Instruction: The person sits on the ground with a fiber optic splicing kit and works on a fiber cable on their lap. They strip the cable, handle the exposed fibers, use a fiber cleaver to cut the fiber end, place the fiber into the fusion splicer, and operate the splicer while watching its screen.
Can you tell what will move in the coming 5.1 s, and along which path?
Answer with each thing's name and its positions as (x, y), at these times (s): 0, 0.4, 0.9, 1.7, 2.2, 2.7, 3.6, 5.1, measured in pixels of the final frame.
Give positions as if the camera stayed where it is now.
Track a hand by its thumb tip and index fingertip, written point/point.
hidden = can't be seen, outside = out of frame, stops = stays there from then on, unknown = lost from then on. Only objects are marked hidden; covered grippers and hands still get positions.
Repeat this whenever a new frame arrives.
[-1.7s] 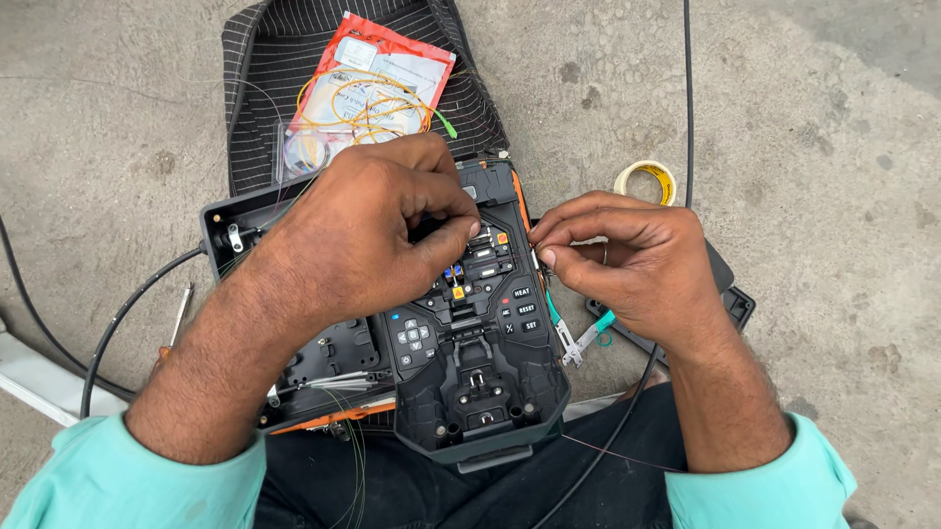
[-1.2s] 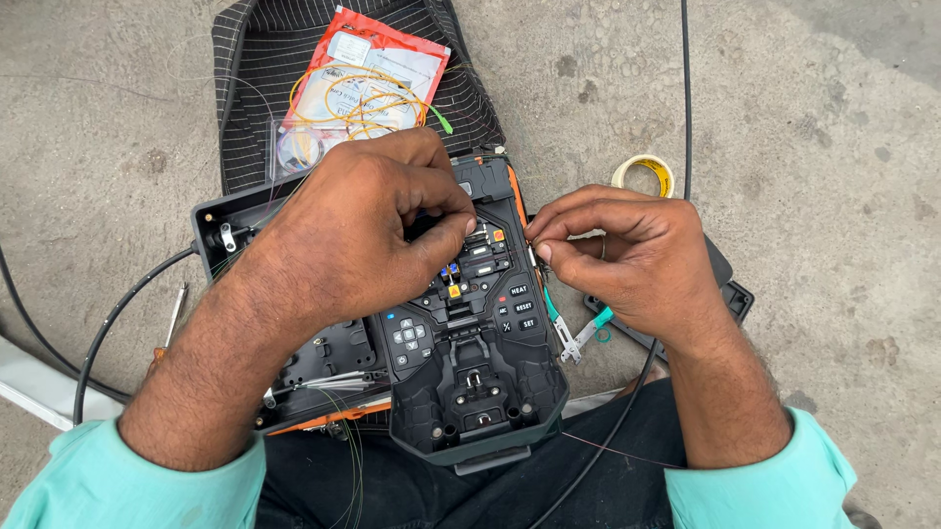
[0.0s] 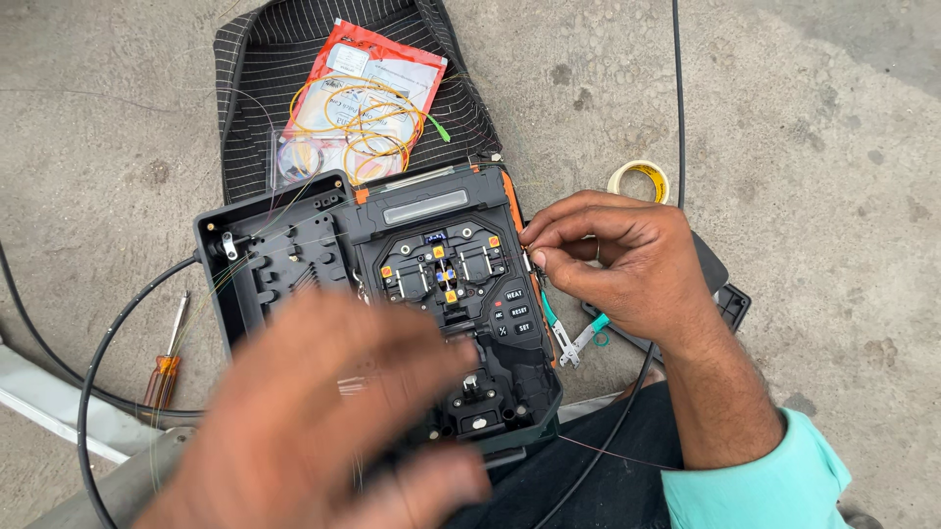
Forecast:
black hinged splicer wind cover: (482, 400) (515, 278) (409, 268) stops
thin pink optical fiber: (610, 453) (645, 432) (565, 482) (639, 462) (641, 509) outside stops
thin red optical fiber: hidden hidden hidden hidden hidden hidden (417, 472) outside
left hand: (469, 452)/(466, 352) (478, 322)/(468, 289) (315, 311)/(295, 257) (349, 402)/(342, 379) (377, 397)/(365, 385) (388, 424)/(374, 425) (393, 493)/(385, 488) outside
right hand: (542, 259)/(537, 244) (572, 242)/(562, 230) (503, 254)/(502, 243) (510, 503)/(502, 457) (582, 398)/(557, 374) outside/(533, 447) (464, 475)/(441, 462) outside

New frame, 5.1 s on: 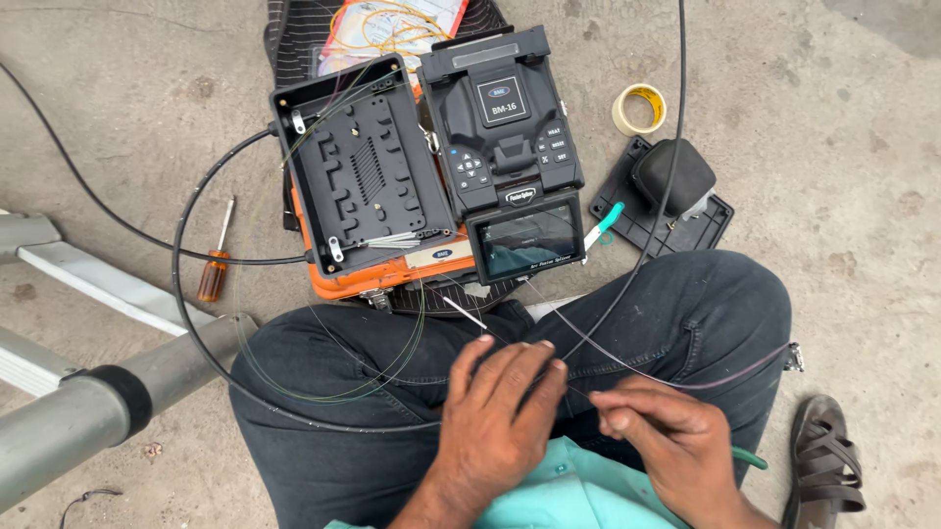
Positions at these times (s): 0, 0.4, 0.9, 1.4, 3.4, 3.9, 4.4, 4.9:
thin red optical fiber: (576, 389) (601, 365) (600, 351) (604, 345) hidden hidden hidden (670, 405)
left hand: (549, 392)/(555, 364) (534, 390)/(528, 358) (469, 409)/(450, 382) (317, 347)/(345, 298) unknown
right hand: (611, 416)/(599, 398) (663, 396)/(645, 377) (669, 373)/(651, 359) (665, 357)/(645, 345) unknown

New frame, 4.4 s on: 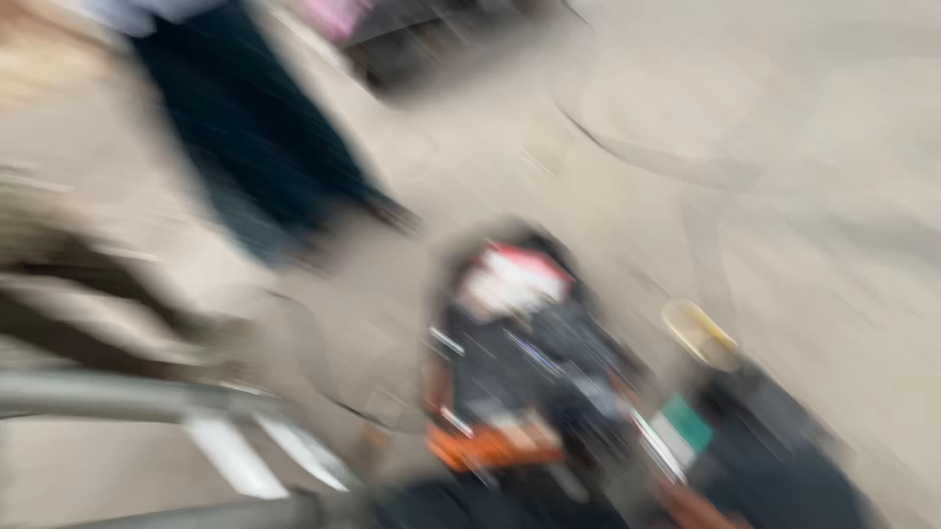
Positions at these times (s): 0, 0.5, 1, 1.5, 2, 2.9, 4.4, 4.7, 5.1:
left hand: (638, 473)/(667, 480) outside outside outside outside outside outside outside outside

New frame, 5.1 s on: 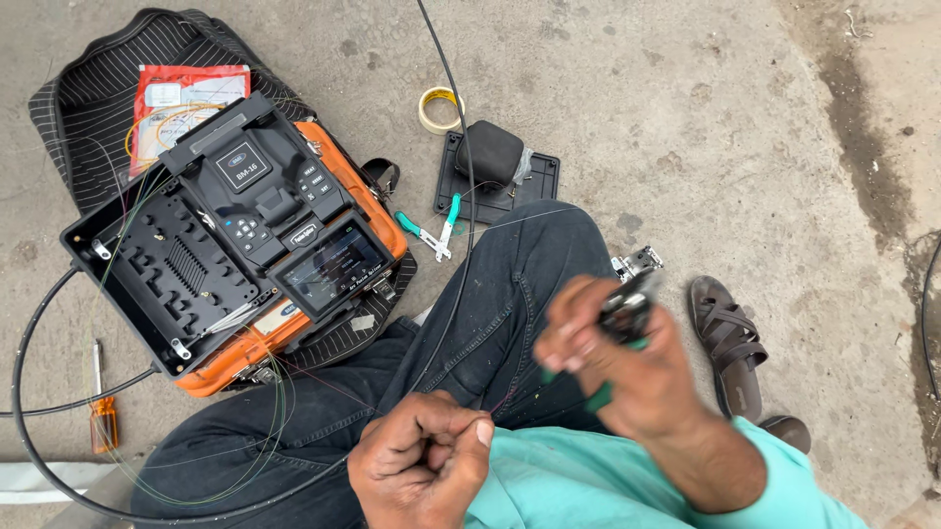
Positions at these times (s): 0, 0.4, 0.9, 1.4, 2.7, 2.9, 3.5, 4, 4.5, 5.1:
green-handled black fiber stripper: (620, 323) (569, 400) stops
silver fiber cleaver: (637, 264) (637, 264) (637, 278) (658, 268) (850, 309) (796, 291) (519, 353) (516, 357) stops
thin red optical fiber: (500, 404) (479, 368) (436, 411) hidden (470, 400) (510, 393) (493, 391) (496, 383) (507, 386) hidden
left hand: (484, 424)/(472, 432) (463, 379)/(458, 374) (440, 399)/(434, 391) (474, 348)/(466, 340) (458, 408)/(452, 397) (486, 406)/(480, 391) (493, 413)/(486, 396) (496, 405)/(486, 388) (501, 405)/(497, 397) (467, 401)/(451, 328)
right hand: (581, 342)/(583, 339) (529, 377)/(513, 343) (607, 289)/(664, 263) (633, 264)/(647, 252) (865, 296)/(841, 267) (808, 305)/(800, 258) (544, 400)/(519, 304) (541, 410)/(520, 311) (549, 347)/(519, 313) (552, 411)/(512, 313)

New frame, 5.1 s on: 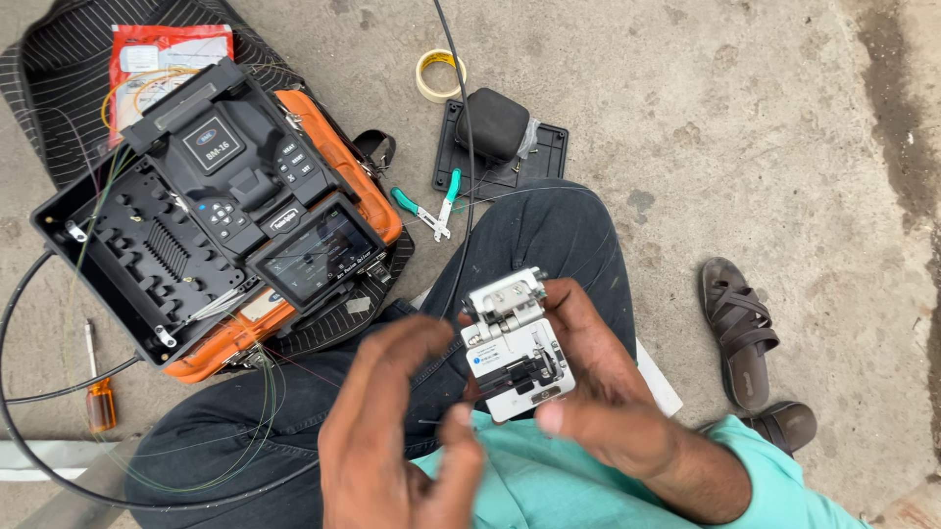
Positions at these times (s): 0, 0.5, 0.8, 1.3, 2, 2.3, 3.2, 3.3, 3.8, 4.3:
silver fiber cleaver: (516, 357) (515, 355) (505, 354) (519, 365) (539, 318) (578, 298) (648, 242) stops
thin red optical fiber: hidden hidden hidden hidden (511, 363) (533, 364) (435, 313) (455, 318) (391, 306) (330, 302)
left hand: (460, 402)/(445, 321) (506, 442)/(496, 372) (518, 428)/(487, 381) (519, 369)/(491, 291) (505, 381)/(495, 359) (514, 375)/(509, 362) (416, 329)/(419, 311) (432, 328)/(437, 309) (417, 338)/(377, 292) (344, 320)/(346, 286)
right hand: (553, 415)/(514, 303) (523, 419)/(509, 302) (548, 441)/(502, 283) (493, 412)/(502, 273) (568, 365)/(523, 262) (609, 334)/(555, 246) (653, 205)/(689, 181) (594, 246)/(592, 211) (402, 331)/(383, 315) (330, 307)/(310, 296)

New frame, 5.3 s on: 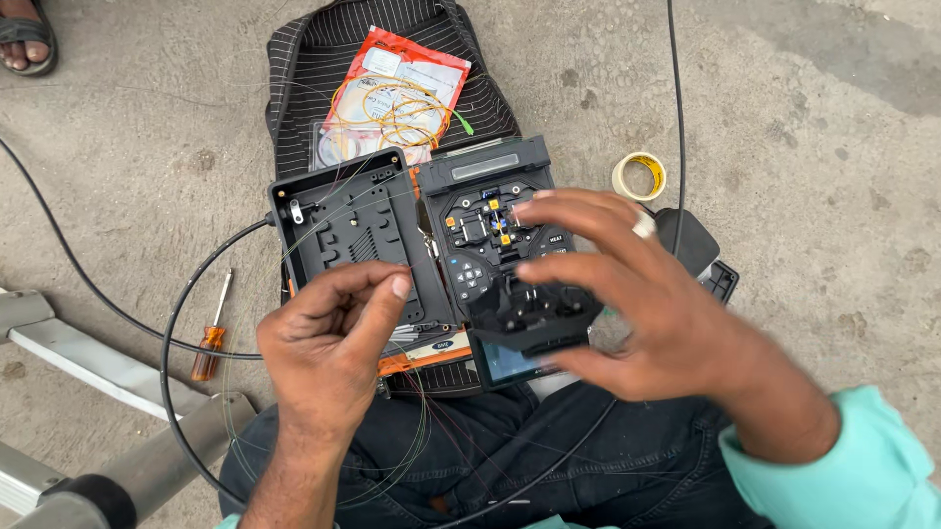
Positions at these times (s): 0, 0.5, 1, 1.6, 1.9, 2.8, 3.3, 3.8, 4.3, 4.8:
black hinged splicer wind cover: (532, 309) (530, 304) (530, 304) (530, 304) (530, 304) (530, 304) (506, 226) stops
thin red optical fiber: (415, 276) (426, 262) (447, 250) (452, 241) (453, 239) (447, 241) (436, 246) hidden hidden hidden
clear splice protection sleeve: hidden hidden (515, 479) (515, 479) (515, 479) (515, 479) (515, 479) (515, 479) (515, 479) (498, 501)
left hand: (395, 285)/(392, 272) (413, 276)/(413, 266) (437, 261)/(440, 243) (443, 258)/(442, 235) (444, 265)/(442, 241) (439, 261)/(434, 241) (427, 262)/(429, 239) (376, 337)/(342, 280) (466, 487)/(452, 441) outside/(474, 483)
right hand: (548, 373)/(539, 275) (487, 263)/(477, 232) (482, 223)/(482, 210) (478, 222)/(475, 211) (484, 223)/(480, 212) (574, 358)/(499, 276) (523, 222)/(518, 186) (700, 183)/(687, 127) (673, 406)/(662, 288) (683, 398)/(663, 363)

